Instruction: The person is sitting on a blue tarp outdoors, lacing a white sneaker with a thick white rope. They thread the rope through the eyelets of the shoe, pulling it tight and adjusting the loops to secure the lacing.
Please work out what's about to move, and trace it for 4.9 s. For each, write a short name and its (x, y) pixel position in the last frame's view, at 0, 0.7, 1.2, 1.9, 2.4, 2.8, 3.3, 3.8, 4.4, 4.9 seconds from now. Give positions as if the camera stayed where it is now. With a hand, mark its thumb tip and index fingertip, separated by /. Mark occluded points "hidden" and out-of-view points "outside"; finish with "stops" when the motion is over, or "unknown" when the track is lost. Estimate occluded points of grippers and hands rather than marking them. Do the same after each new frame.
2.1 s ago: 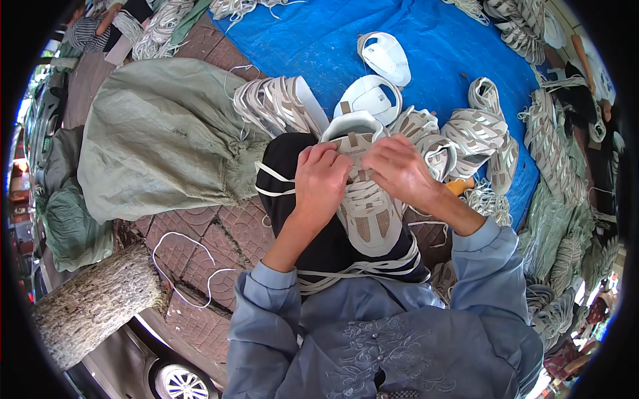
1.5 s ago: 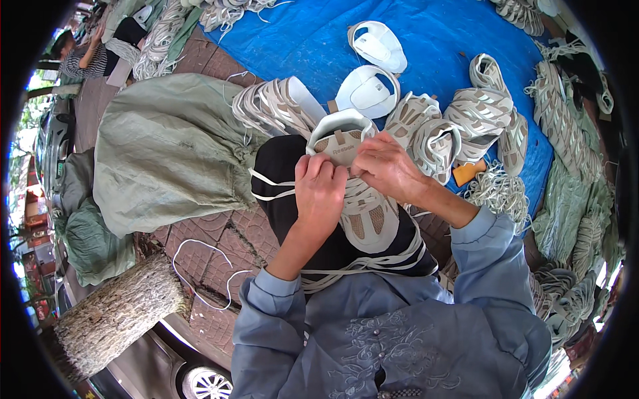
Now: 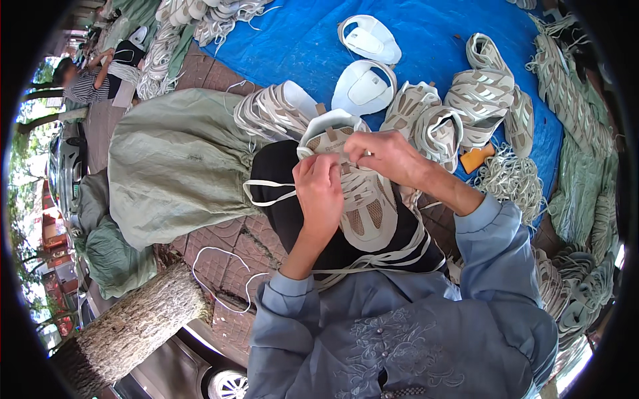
flat white shoelace: (353, 180) (352, 185) (352, 180) (347, 185) (346, 184) (349, 183) (345, 175) (326, 161) (332, 159) (340, 164)
left hand: (334, 168)/(336, 160) (334, 172)/(327, 150) (336, 169)/(325, 142) (322, 178)/(326, 166) (327, 174)/(326, 172) (327, 176)/(325, 172) (298, 171)/(297, 170) (119, 202)/(119, 205) (141, 214)/(141, 218) (259, 195)/(257, 185)
right hand: (360, 162)/(355, 158) (349, 165)/(344, 161) (351, 156)/(346, 151) (340, 162)/(338, 156) (347, 165)/(345, 159) (339, 159)/(341, 152) (358, 141)/(360, 136) (493, 23)/(495, 22) (581, 57)/(582, 59) (424, 109)/(411, 98)

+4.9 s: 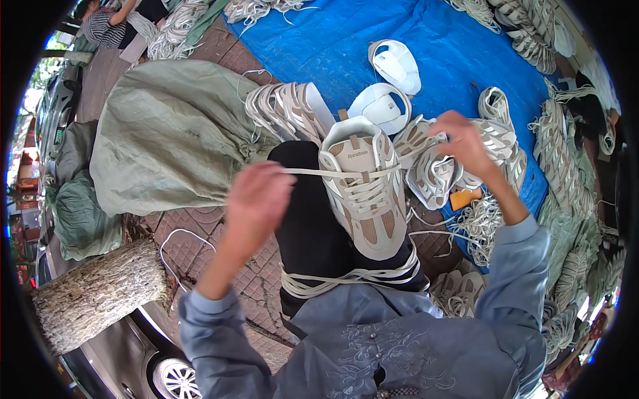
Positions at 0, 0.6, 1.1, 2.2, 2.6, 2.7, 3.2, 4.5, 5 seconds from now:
white and beige sneaker upper: (363, 190) (363, 194) (364, 199) (369, 195) (369, 194) (369, 194) (363, 204) (362, 202) (363, 197)
flat white shoelace: (363, 179) (357, 194) (359, 201) (365, 191) (368, 190) (367, 190) (354, 204) (351, 195) (363, 186)
left hand: (275, 189)/(278, 178) (335, 182)/(342, 175) (319, 190)/(323, 184) (354, 191)/(351, 184) (353, 185)/(354, 181) (354, 187)/(351, 185) (345, 193)/(342, 201) (341, 185)/(342, 198) (344, 170)/(345, 193)
right hand: (444, 146)/(437, 134) (364, 185)/(363, 184) (348, 181)/(337, 179) (372, 182)/(363, 169) (380, 181)/(373, 166) (379, 183)/(372, 167) (354, 201)/(335, 172) (354, 191)/(336, 165) (381, 176)/(373, 166)

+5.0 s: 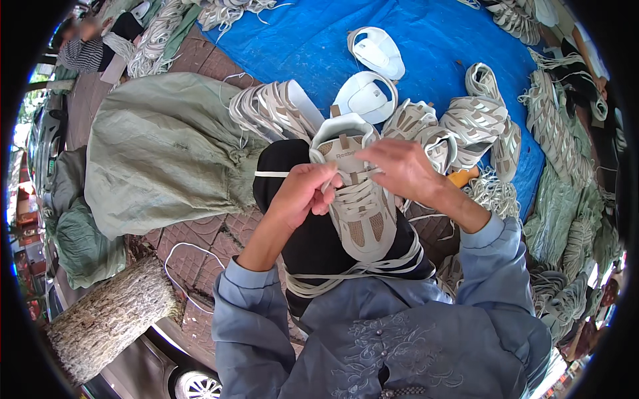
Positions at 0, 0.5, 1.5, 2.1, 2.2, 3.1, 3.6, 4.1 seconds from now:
flat white shoelace: (354, 180) (356, 182) (363, 166) (346, 186) (343, 187) (366, 172) (356, 169) (357, 171)
left hand: (333, 166)/(337, 189) (336, 181)/(333, 184) (347, 167)/(350, 162) (321, 203)/(323, 189) (322, 203)/(320, 194) (344, 167)/(344, 169) (335, 170)/(334, 158) (334, 173)/(331, 166)
right hand: (372, 167)/(362, 158) (371, 176)/(362, 169) (422, 83)/(416, 77) (406, 100)/(399, 93) (412, 100)/(406, 92) (538, 118)/(540, 128) (425, 75)/(423, 69) (427, 74)/(425, 64)

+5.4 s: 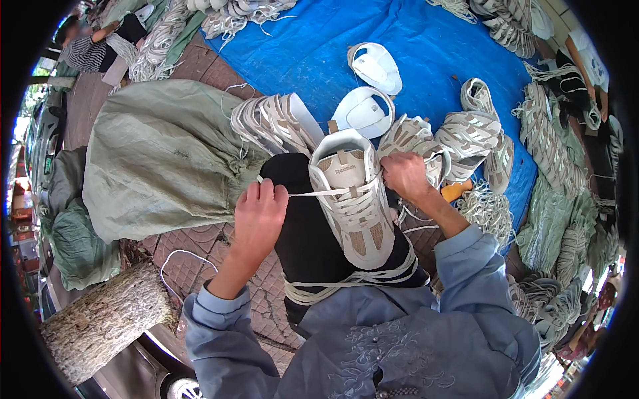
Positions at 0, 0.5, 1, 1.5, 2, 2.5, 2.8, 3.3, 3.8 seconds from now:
flat white shoelace: (353, 192) (348, 192) (348, 192) (348, 193) (338, 202) (346, 208) (343, 207) (354, 199) (353, 204)
left hand: (275, 201)/(278, 191) (230, 181)/(236, 168) (120, 234)/(122, 227) (163, 201)/(168, 195) (323, 196)/(322, 196) (327, 210)/(327, 195) (327, 201)/(322, 200) (348, 179)/(345, 179) (355, 184)/(354, 187)
right hand: (388, 166)/(389, 167) (440, 130)/(433, 118) (544, 95)/(539, 89) (523, 106)/(520, 100) (346, 198)/(344, 197) (350, 208)/(348, 207) (355, 208)/(352, 202) (380, 188)/(380, 183) (372, 190)/(374, 187)

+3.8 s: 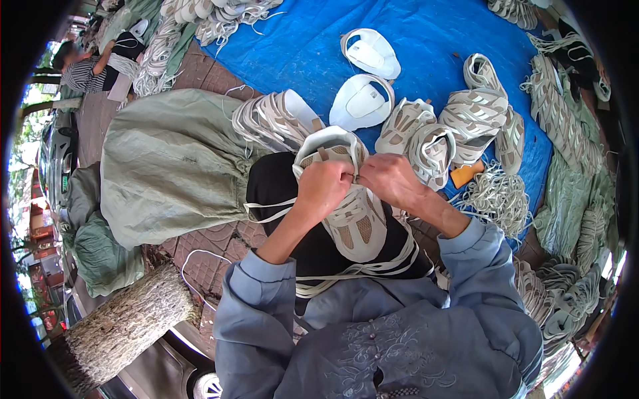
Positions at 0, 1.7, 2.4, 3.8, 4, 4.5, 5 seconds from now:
flat white shoelace: (347, 196) (335, 179) (339, 179) (339, 175) (341, 175) (335, 179) (328, 181)
left hand: (348, 175)/(348, 178) (268, 193)/(268, 182) (313, 188)/(313, 182) (313, 192)/(310, 184) (317, 182)/(315, 169) (286, 178)/(284, 178) (142, 216)/(140, 203)
right hand: (367, 180)/(369, 177) (454, 91)/(447, 89) (369, 168)/(367, 167) (384, 139)/(376, 128) (374, 168)/(367, 165) (368, 167)/(370, 166) (515, 70)/(505, 62)

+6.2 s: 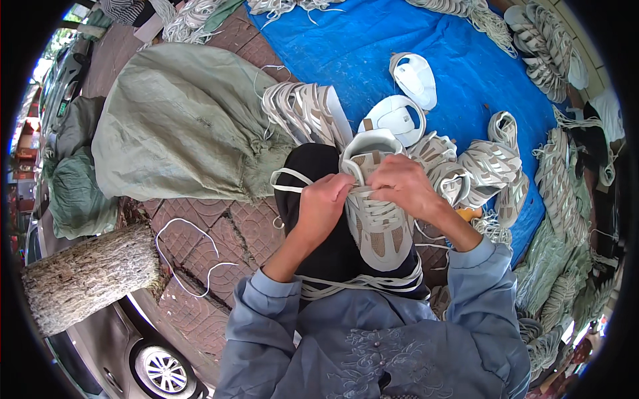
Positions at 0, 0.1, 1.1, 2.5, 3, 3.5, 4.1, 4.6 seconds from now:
left hand: (349, 183)/(349, 181) (349, 186)/(348, 185) (350, 199)/(347, 192) (377, 175)/(375, 177) (379, 182)/(380, 170) (385, 188)/(386, 185) (370, 176)/(371, 173) (379, 180)/(382, 179)
right hand: (376, 195)/(380, 191) (377, 201)/(380, 196) (367, 214)/(368, 209) (402, 194)/(402, 188) (399, 199)/(400, 195) (391, 203)/(393, 195) (399, 189)/(404, 187) (395, 191)/(404, 192)

